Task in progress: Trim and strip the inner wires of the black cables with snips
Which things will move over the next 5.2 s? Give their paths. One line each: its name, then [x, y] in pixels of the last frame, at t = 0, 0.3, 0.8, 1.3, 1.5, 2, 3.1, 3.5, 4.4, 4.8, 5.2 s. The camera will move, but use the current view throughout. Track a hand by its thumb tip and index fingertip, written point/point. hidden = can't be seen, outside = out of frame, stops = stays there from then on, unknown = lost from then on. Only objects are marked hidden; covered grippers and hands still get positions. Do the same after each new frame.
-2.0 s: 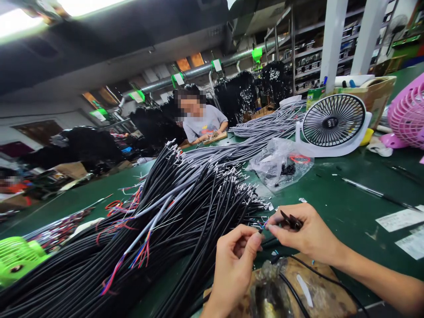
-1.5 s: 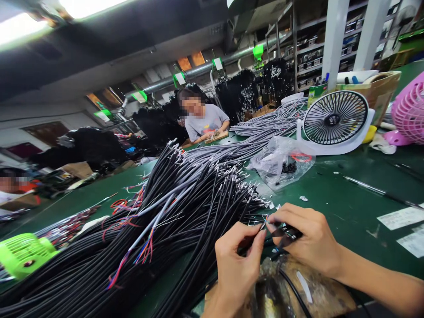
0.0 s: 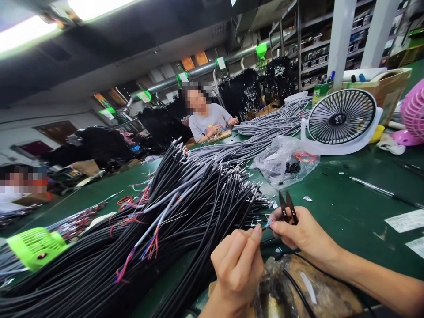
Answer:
black thread snips: [288, 209] [290, 236] [290, 210] [287, 226] [287, 230] [291, 229] [294, 223] [292, 219] [290, 222] [279, 221] [293, 206]
black multi-core cable: [257, 231] [256, 231] [255, 231] [247, 229] [249, 229] [249, 229] [257, 234] [257, 234] [263, 238] [257, 237] [256, 234]
left hand: [254, 234]/[265, 233] [255, 233]/[262, 232] [252, 232]/[261, 234] [247, 233]/[251, 234] [248, 233]/[252, 234] [249, 233]/[255, 231] [260, 233]/[263, 239] [260, 232]/[264, 236] [270, 233]/[269, 250] [268, 233]/[264, 241] [266, 230]/[263, 247]
right hand: [268, 224]/[269, 226] [273, 229]/[272, 238] [268, 225]/[269, 232] [270, 223]/[260, 214] [268, 227]/[256, 221] [270, 225]/[259, 221] [270, 225]/[275, 229] [270, 221]/[274, 226] [276, 224]/[277, 229] [267, 232]/[274, 234] [275, 208]/[275, 209]

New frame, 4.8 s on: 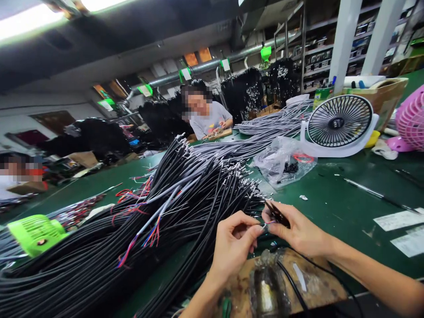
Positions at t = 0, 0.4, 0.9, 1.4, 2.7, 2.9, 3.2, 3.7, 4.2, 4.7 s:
black thread snips: [277, 215] [290, 201] [289, 212] [293, 239] [282, 233] [278, 225] [293, 211] [286, 213] [283, 208] [286, 205]
left hand: [267, 225]/[262, 233] [265, 222]/[261, 239] [259, 222]/[253, 236] [262, 228]/[264, 239] [260, 220]/[259, 236] [264, 223]/[262, 240] [260, 224]/[259, 233] [263, 225]/[263, 240] [262, 225]/[263, 244] [260, 226]/[264, 232]
right hand: [265, 224]/[272, 226] [274, 203]/[274, 205] [266, 219]/[266, 216] [271, 227]/[267, 227] [282, 225]/[270, 230] [297, 207]/[281, 208] [276, 207]/[275, 210] [267, 223]/[273, 226] [270, 210]/[273, 215] [265, 221]/[270, 223]

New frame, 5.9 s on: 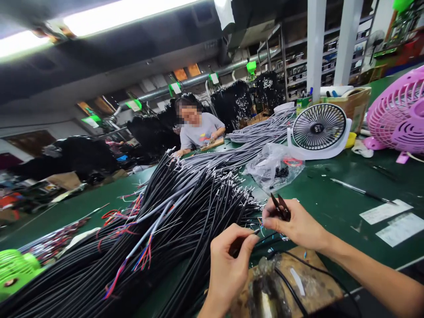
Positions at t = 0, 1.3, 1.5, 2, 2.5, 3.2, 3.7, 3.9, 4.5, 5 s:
black thread snips: [280, 208] [276, 216] [276, 212] [288, 199] [281, 221] [294, 239] [278, 221] [280, 231] [284, 220] [290, 230]
black multi-core cable: [252, 235] [251, 233] [250, 233] [250, 233] [253, 239] [248, 232] [255, 244] [256, 240] [248, 234] [253, 235]
left hand: [255, 234]/[258, 243] [257, 233]/[254, 245] [255, 230]/[253, 243] [255, 233]/[255, 250] [257, 232]/[258, 250] [253, 232]/[255, 256] [256, 240]/[257, 250] [258, 240]/[257, 253] [252, 233]/[254, 249] [255, 235]/[256, 245]
right hand: [259, 226]/[266, 224] [265, 218]/[267, 222] [260, 220]/[264, 224] [274, 198]/[274, 202] [264, 231]/[266, 234] [270, 228]/[262, 226] [261, 237]/[270, 242] [278, 223]/[271, 226] [264, 223]/[259, 227] [269, 233]/[262, 233]

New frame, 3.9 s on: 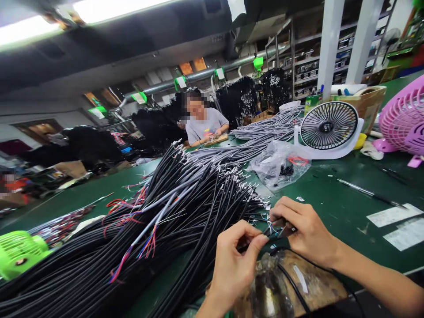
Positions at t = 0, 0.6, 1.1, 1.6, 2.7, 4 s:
black thread snips: [286, 228] [292, 217] [296, 227] [290, 213] [293, 221] [287, 220]
black multi-core cable: [261, 235] [253, 229] [258, 230] [263, 235] [257, 231] [256, 233]
left hand: [263, 236]/[261, 248] [257, 227]/[258, 244] [260, 230]/[260, 240] [264, 234]/[263, 249] [261, 232]/[265, 236] [260, 235]/[262, 238]
right hand: [283, 219]/[277, 222] [270, 218]/[265, 222] [274, 229]/[268, 228] [279, 238]/[276, 238] [273, 222]/[269, 226] [270, 225]/[266, 229]

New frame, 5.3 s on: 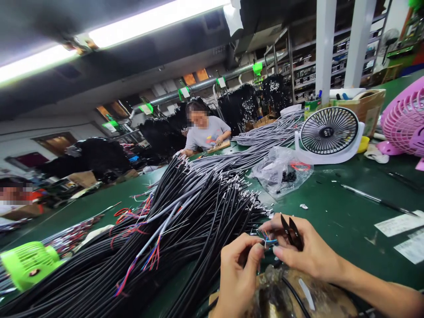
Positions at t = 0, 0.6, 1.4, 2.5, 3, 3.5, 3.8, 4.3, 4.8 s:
black thread snips: [292, 233] [294, 241] [292, 244] [301, 225] [290, 262] [303, 238] [289, 268] [302, 253] [298, 258]
black multi-core cable: [257, 244] [256, 239] [255, 240] [259, 250] [261, 252] [257, 251] [261, 253] [262, 252] [263, 248]
left hand: [261, 244]/[267, 252] [262, 240]/[266, 252] [263, 237]/[267, 256] [262, 254]/[266, 263] [264, 250]/[265, 238] [260, 250]/[262, 252] [265, 251]/[266, 256] [264, 258]/[266, 256] [269, 249]/[267, 261]
right hand: [272, 249]/[261, 234] [267, 245]/[261, 236] [272, 241]/[262, 235] [275, 229]/[271, 232] [283, 250]/[269, 250] [283, 237]/[272, 234] [290, 252]/[272, 249] [277, 258]/[268, 250] [277, 246]/[274, 249]

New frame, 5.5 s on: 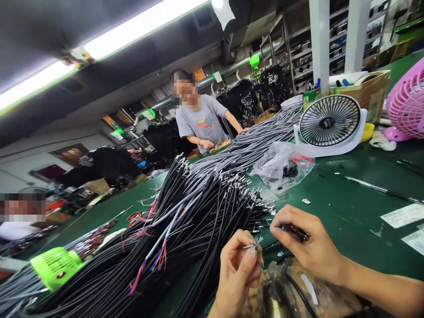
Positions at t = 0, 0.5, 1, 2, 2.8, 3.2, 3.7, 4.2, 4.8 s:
black thread snips: [295, 232] [290, 219] [282, 216] [280, 206] [281, 195] [281, 216] [281, 241] [284, 223] [280, 219]
black multi-core cable: hidden hidden hidden hidden [263, 225] [246, 231] [252, 236] [243, 238] [242, 231]
left hand: [254, 249]/[255, 253] [261, 253]/[263, 248] unknown
right hand: [274, 231]/[272, 235] [272, 221]/[272, 225] [270, 216]/[277, 224] [276, 209]/[278, 214] [286, 196]/[280, 199] [269, 216]/[261, 209] [280, 227]/[262, 226] [264, 224]/[263, 231] [265, 223]/[261, 218]

